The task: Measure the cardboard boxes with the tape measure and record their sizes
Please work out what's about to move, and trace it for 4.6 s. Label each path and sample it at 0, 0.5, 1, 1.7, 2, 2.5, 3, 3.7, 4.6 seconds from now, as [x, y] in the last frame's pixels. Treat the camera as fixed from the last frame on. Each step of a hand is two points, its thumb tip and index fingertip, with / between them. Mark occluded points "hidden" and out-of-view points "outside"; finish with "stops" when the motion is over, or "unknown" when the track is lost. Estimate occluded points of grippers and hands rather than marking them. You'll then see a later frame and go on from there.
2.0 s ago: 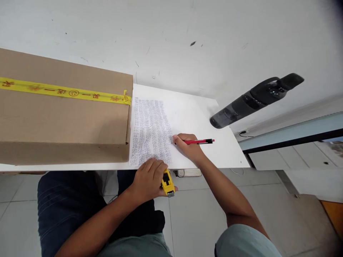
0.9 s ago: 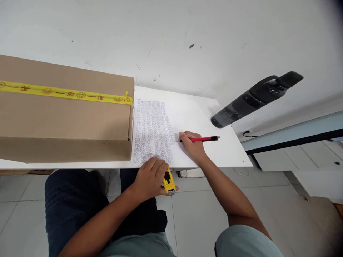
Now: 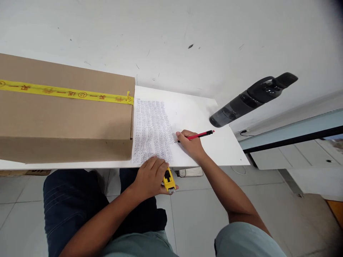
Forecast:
yellow tape measure: [169, 181] [169, 180] [167, 176] outside outside outside [105, 232] [210, 177] [153, 122]
red and black pen: [196, 136] [196, 136] [199, 142] [155, 125] stops
left hand: [176, 186]/[169, 165] [176, 185]/[169, 165] [177, 191]/[168, 165] outside unknown
right hand: [175, 133]/[180, 143] [176, 133]/[181, 142] [183, 129]/[181, 124] [151, 181]/[152, 157] outside/[80, 224] outside/[98, 219] outside/[100, 204] [211, 164]/[214, 145] [167, 128]/[168, 102]

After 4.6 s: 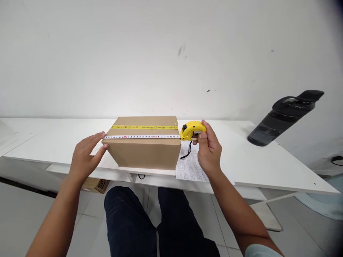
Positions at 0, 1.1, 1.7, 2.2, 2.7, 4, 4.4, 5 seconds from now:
cardboard box with yellow tape: [145, 140] [145, 140] [142, 135] [141, 141] [141, 141] hidden [140, 145] [145, 126]
yellow tape measure: [192, 131] [190, 163] [200, 154] [185, 156] [194, 137] [218, 187] [178, 160] [167, 186]
left hand: [106, 146]/[106, 135] [184, 172]/[177, 163] [165, 152]/[167, 143] [147, 181]/[142, 166] [86, 154]/[83, 149] unknown
right hand: [201, 133]/[200, 121] [200, 161]/[190, 152] [207, 151]/[204, 153] [190, 165]/[186, 146] [198, 144]/[206, 126] [224, 185]/[216, 167] [183, 168]/[180, 151] [172, 188]/[166, 172]

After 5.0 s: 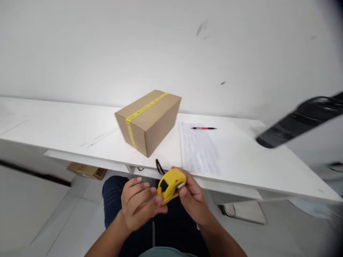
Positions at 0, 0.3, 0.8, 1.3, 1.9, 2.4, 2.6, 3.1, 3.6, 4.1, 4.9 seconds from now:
cardboard box with yellow tape: [148, 120] [148, 120] [148, 120] [148, 120] [148, 120] [135, 117] [128, 123] [145, 135] [147, 131] stops
yellow tape measure: [171, 186] [172, 192] [199, 163] [198, 162] [179, 178] [173, 183] [167, 185] [166, 183] [162, 190] [200, 130] [195, 131]
left hand: [162, 204]/[159, 193] [178, 202]/[166, 178] [203, 172]/[199, 154] [204, 170]/[199, 153] [171, 171]/[163, 136] [122, 108]/[117, 106] [107, 114]/[106, 122] [118, 147]/[117, 137] [111, 198]/[116, 201] [94, 146]/[82, 132] [96, 136]/[96, 130]
right hand: [176, 188]/[170, 169] [188, 198]/[176, 186] [208, 130]/[209, 126] [211, 125]/[209, 121] [173, 188]/[178, 167] [167, 192]/[169, 176] [160, 195]/[163, 177] [168, 188]/[163, 176] [166, 201]/[168, 175] [207, 130]/[203, 122] [203, 135]/[201, 125]

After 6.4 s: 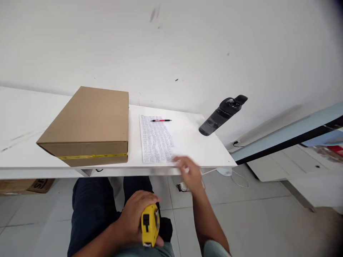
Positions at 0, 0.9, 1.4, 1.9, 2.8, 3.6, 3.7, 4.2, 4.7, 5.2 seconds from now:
yellow tape measure: [150, 225] [156, 180] [156, 181] [156, 181] [156, 181] [156, 181] [156, 181] [156, 181] [155, 182] [143, 216]
red and black pen: [161, 121] [166, 118] [175, 140] [174, 140] [171, 141] [169, 139] [169, 139] [168, 139] [170, 141] [136, 160]
left hand: [164, 248]/[159, 200] [160, 182]/[158, 163] [159, 179]/[157, 166] [160, 178]/[157, 165] [161, 179]/[157, 165] [160, 179]/[156, 166] [160, 179]/[156, 166] [160, 180]/[156, 167] [161, 183]/[156, 168] [158, 226]/[146, 192]
right hand: [176, 162]/[171, 162] [167, 122]/[164, 123] [170, 135]/[165, 145] [164, 140]/[167, 149] [167, 140]/[169, 149] [166, 140]/[168, 149] [167, 140]/[169, 149] [168, 141]/[171, 149] [169, 137]/[168, 144] [161, 148]/[161, 139]

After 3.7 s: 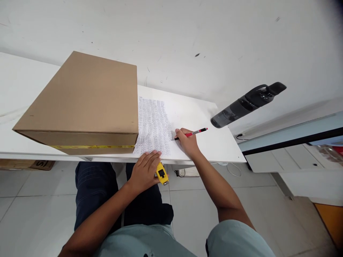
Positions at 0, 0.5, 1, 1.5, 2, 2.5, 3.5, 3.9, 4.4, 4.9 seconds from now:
cardboard box with yellow tape: [87, 105] [87, 105] [87, 105] [87, 105] [87, 105] [87, 105] [87, 105] [87, 105] [87, 116] [89, 128]
yellow tape measure: [161, 173] [162, 174] [161, 174] [151, 216] [133, 207] [184, 126] [173, 153] [159, 164] [165, 146] [179, 159]
red and black pen: [191, 133] [191, 134] [198, 139] [160, 172] stops
left hand: [166, 171]/[163, 159] [166, 172]/[163, 159] [166, 175]/[163, 160] [166, 224]/[156, 193] [130, 223]/[122, 211] outside [16, 189]/[6, 199] [137, 177]/[132, 165] [100, 161]/[106, 142] [10, 174]/outside
right hand: [176, 130]/[177, 140] [177, 130]/[179, 140] [180, 126]/[177, 134] [171, 140]/[171, 128] [129, 227]/[128, 188] [175, 130]/[192, 108] [164, 157]/[171, 135] [154, 170]/[159, 150] [161, 147]/[167, 140] [176, 169]/[182, 149]

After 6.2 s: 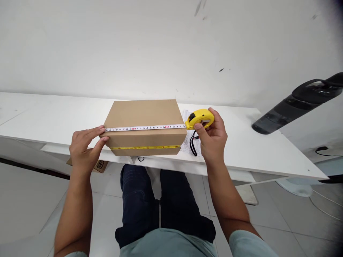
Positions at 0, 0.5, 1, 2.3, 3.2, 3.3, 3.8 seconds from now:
cardboard box with yellow tape: [145, 126] [145, 126] [145, 126] [156, 132] [160, 129] stops
yellow tape measure: [200, 119] [192, 162] [191, 165] [212, 153] [198, 190] [197, 189] [185, 160]
left hand: [108, 136]/[104, 130] [143, 194]/[142, 196] [116, 199]/[116, 174] [108, 142]/[105, 127] [165, 187]/[172, 192] [156, 150]/[155, 148] [154, 98]/[155, 101]
right hand: [194, 125]/[206, 109] [190, 170]/[194, 149] [190, 167]/[200, 144] [220, 158]/[203, 135] [182, 199]/[209, 172] [182, 198]/[221, 177] [173, 165]/[213, 150]

